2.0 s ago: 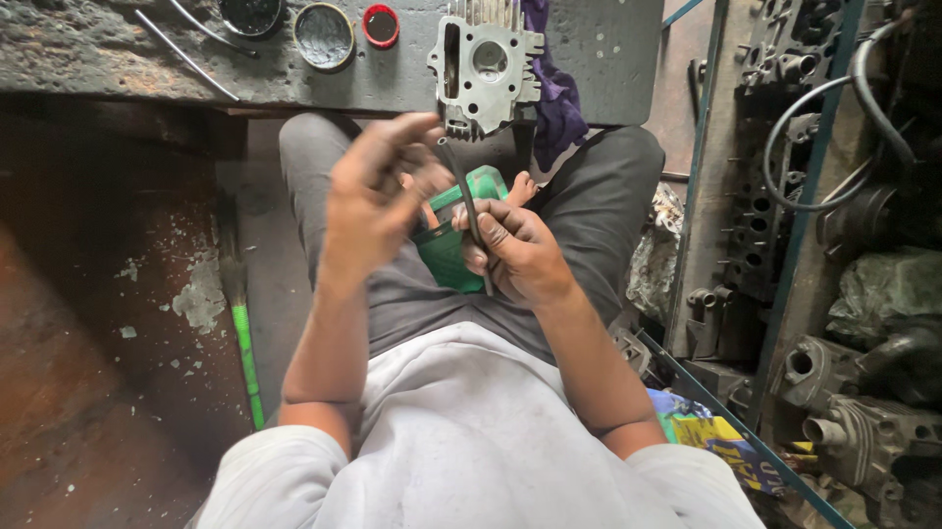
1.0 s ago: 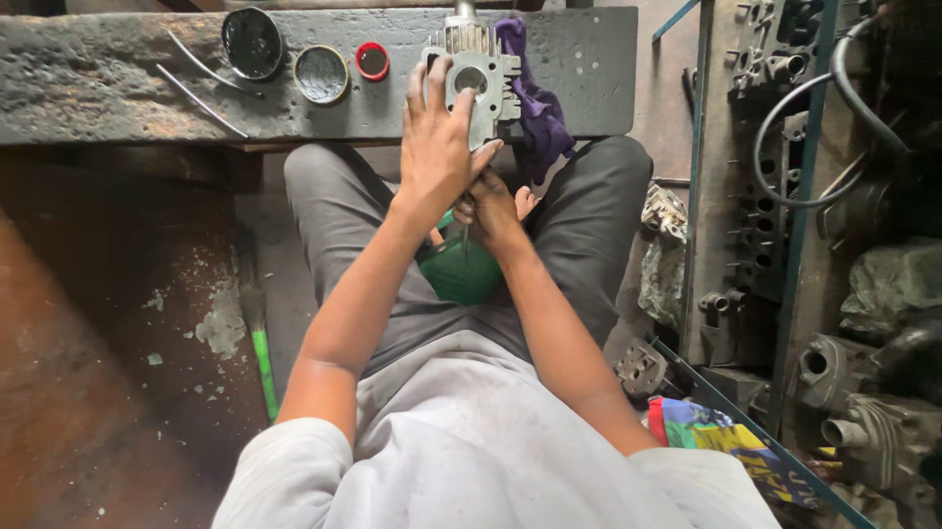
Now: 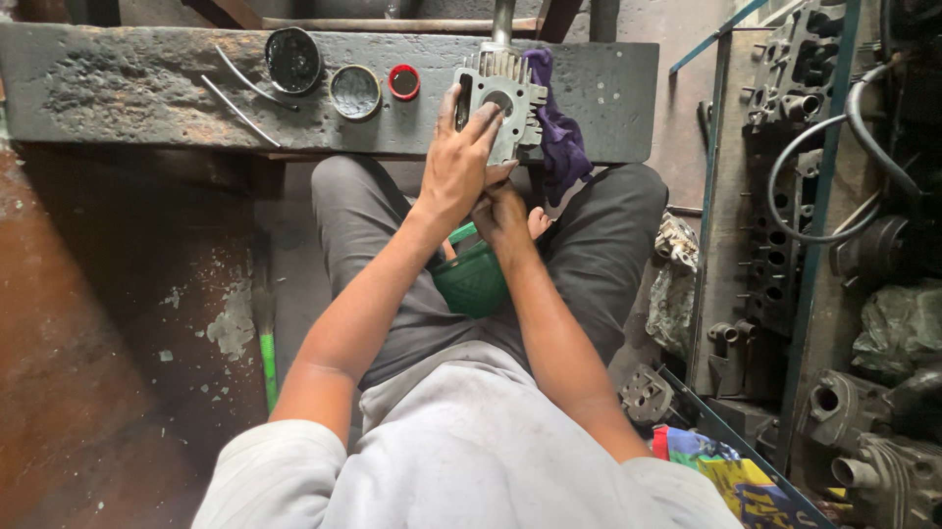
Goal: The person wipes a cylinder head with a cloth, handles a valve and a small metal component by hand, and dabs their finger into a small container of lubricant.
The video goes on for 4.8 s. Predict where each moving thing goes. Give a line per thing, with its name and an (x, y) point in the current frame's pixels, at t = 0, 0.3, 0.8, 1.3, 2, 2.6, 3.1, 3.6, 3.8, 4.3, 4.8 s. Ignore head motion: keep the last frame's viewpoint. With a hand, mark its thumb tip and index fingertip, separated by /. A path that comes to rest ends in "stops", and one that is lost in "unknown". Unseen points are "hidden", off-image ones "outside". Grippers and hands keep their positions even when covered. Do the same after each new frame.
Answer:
silver finned cylinder head: (497, 107) (497, 107) (497, 112) (492, 112) (489, 111) (478, 112) (478, 113) (479, 114) (478, 115) (477, 110) (481, 121)
short black rubber hose: (464, 225) (466, 225) (474, 225) (484, 220) hidden hidden hidden hidden hidden hidden hidden
left hand: (509, 166)/(498, 113) (510, 168)/(498, 113) (508, 170)/(497, 117) (508, 169)/(465, 80) (500, 163)/(456, 74) (462, 148)/(444, 155) (459, 150)/(466, 151) (460, 151)/(467, 149) (460, 150)/(466, 150) (462, 146)/(465, 142) (460, 161)/(458, 150)
right hand: (484, 170)/(484, 158) (483, 185)/(483, 167) (485, 187)/(477, 180) (480, 184)/(492, 173) (471, 186)/(491, 172) (479, 195)/(471, 188) (479, 202)/(477, 196) (472, 195)/(471, 191) (471, 199)/(472, 196) (491, 223)/(502, 215) (564, 178)/(569, 182)

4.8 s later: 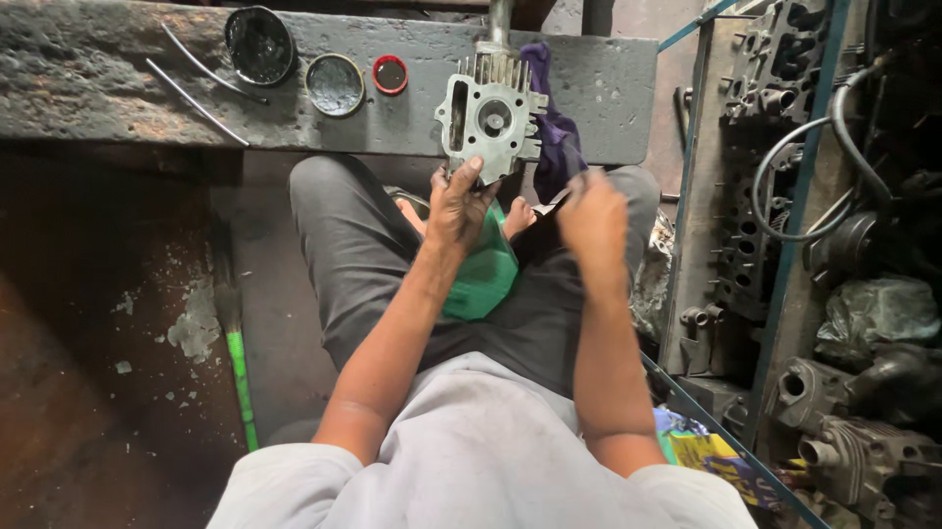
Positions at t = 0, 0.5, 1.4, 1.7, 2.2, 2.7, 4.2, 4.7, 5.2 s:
silver finned cylinder head: (490, 119) (488, 139) (491, 153) (496, 154) (487, 101) (495, 111) stops
left hand: (473, 164)/(468, 150) (472, 182)/(464, 156) (481, 197)/(465, 155) (482, 199)/(475, 155) (488, 145)/(483, 123) (474, 230)/(467, 225) (481, 206)/(479, 196) (482, 210)/(477, 196) (408, 201)/(410, 189)
right hand: (576, 179)/(579, 183) (573, 109)/(581, 101) (587, 153)/(595, 138) (524, 189)/(528, 184) (526, 199)/(527, 183) (520, 193)/(515, 190) (370, 140)/(339, 89) (368, 138)/(340, 91) (464, 268)/(426, 165)

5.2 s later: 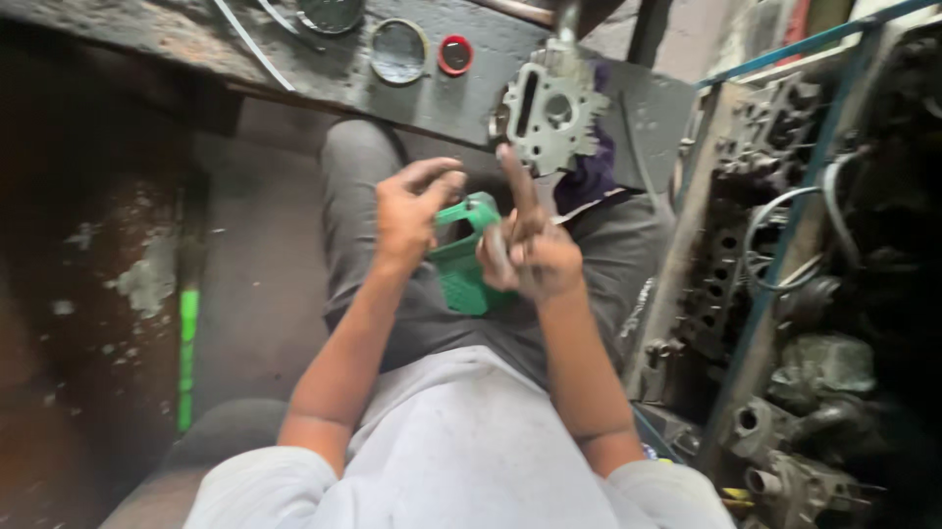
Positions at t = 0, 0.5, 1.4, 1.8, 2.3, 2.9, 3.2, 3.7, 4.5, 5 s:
small metal engine valve: hidden (565, 273) (610, 333) (608, 320) (607, 320) (604, 316) (601, 312) (613, 318) (611, 310) (604, 308)
left hand: (451, 184)/(452, 174) (552, 269)/(561, 245) (583, 313)/(602, 310) (576, 306)/(596, 303) (568, 300)/(597, 299) (574, 301)/(600, 295) (577, 300)/(603, 295) (597, 311)/(606, 293) (599, 298)/(602, 281) (604, 298)/(595, 285)
right hand: (523, 259)/(501, 150) (541, 345)/(613, 272) (550, 333)/(619, 306) (558, 331)/(606, 294) (544, 322)/(558, 297) (554, 322)/(636, 309) (561, 321)/(570, 282) (554, 317)/(573, 287) (548, 307)/(559, 276) (539, 308)/(562, 281)

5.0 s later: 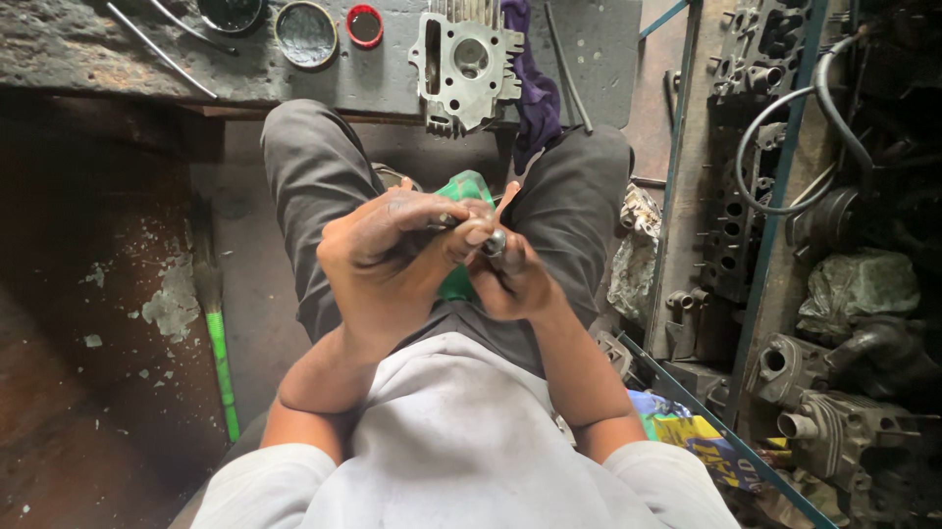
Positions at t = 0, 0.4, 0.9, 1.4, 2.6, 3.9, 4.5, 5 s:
small metal engine valve: (480, 237) (475, 222) (435, 189) (445, 189) hidden hidden (462, 203) (484, 200)
left hand: (480, 226)/(462, 212) (467, 209)/(449, 198) (445, 167)/(433, 168) (458, 177)/(443, 173) (463, 173)/(449, 168) (424, 171)/(414, 158) (447, 198)/(437, 163) (465, 199)/(462, 167)
right hand: (480, 261)/(474, 224) (485, 258)/(483, 252) (476, 182)/(481, 109) (484, 189)/(483, 123) (364, 73)/(363, 3) (419, 215)/(390, 98) (542, 314)/(507, 208) (555, 307)/(526, 206)

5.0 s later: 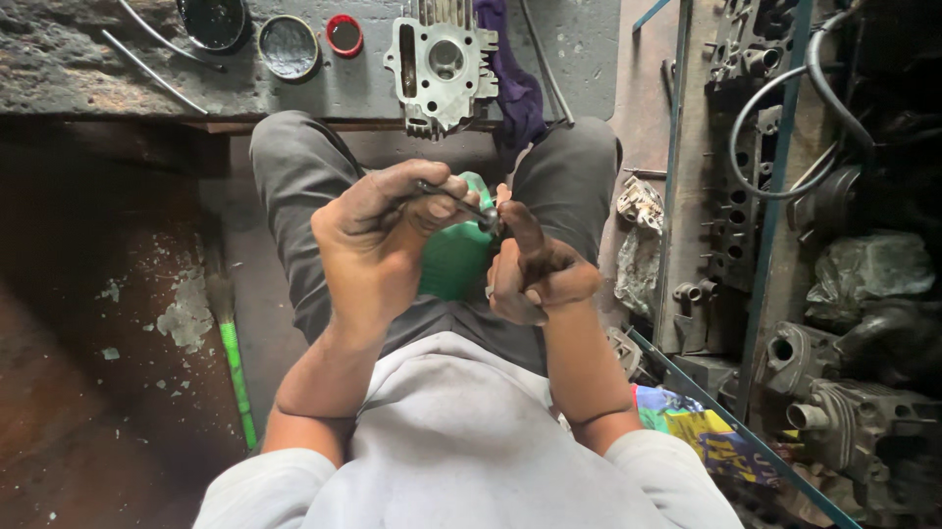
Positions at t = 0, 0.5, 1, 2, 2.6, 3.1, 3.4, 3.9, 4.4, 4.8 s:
small metal engine valve: (462, 203) (465, 200) (458, 193) (466, 203) (369, 140) (277, 124) (283, 125) (292, 124) stops
purple cloth: (517, 88) (517, 88) (517, 88) (517, 88) (517, 88) (500, 69) (496, 66) stops
left hand: (444, 203)/(439, 172) (448, 194)/(444, 170) (447, 190)/(446, 169) (444, 199)/(442, 181) (351, 132)/(335, 128) (251, 121)/(251, 117) (259, 123)/(258, 118) (268, 120)/(265, 116) (275, 121)/(271, 116) (276, 121)/(271, 115)
right hand: (544, 306)/(504, 207) (544, 294)/(497, 201) (535, 288)/(496, 199) (506, 294)/(506, 179) (526, 112)/(535, 52) (502, 81)/(498, 64) (499, 80)/(513, 74) (499, 86)/(518, 83) (503, 80)/(521, 79) (504, 84)/(503, 67)

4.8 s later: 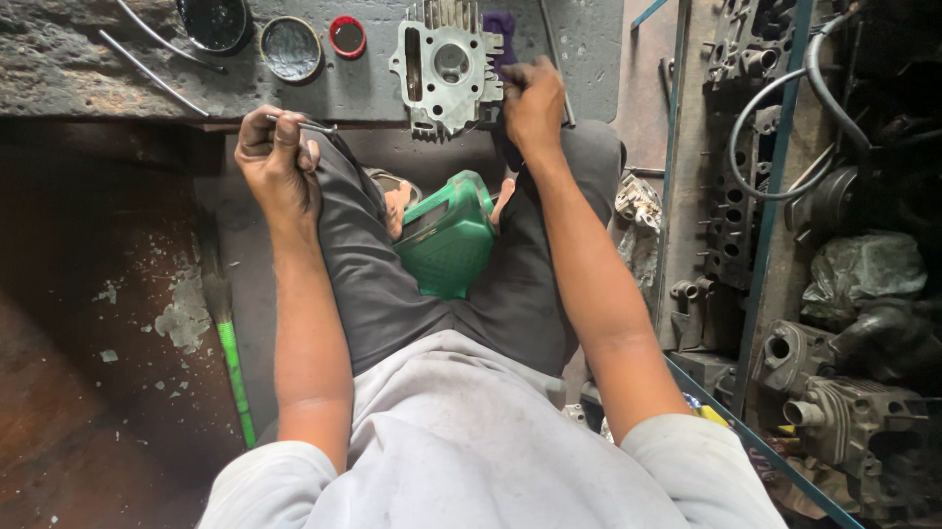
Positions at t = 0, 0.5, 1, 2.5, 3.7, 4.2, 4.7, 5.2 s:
small metal engine valve: (306, 125) (315, 128) (321, 131) (460, 65) (440, 75) (442, 78) stops
purple cloth: (503, 62) (507, 65) (507, 76) (393, 26) stops
left hand: (284, 123)/(278, 117) (291, 123)/(287, 121) (302, 124)/(293, 122) (434, 138)/(434, 142) (427, 148)/(434, 122) (426, 145)/(436, 119) (429, 142)/(435, 125) (427, 146)/(439, 116)
right hand: (510, 85)/(508, 67) (506, 77)/(533, 55) (512, 89)/(529, 66) (466, 70)/(483, 44) (478, 127)/(469, 44) (445, 130)/(453, 74) (446, 134)/(446, 83) (473, 130)/(466, 88)

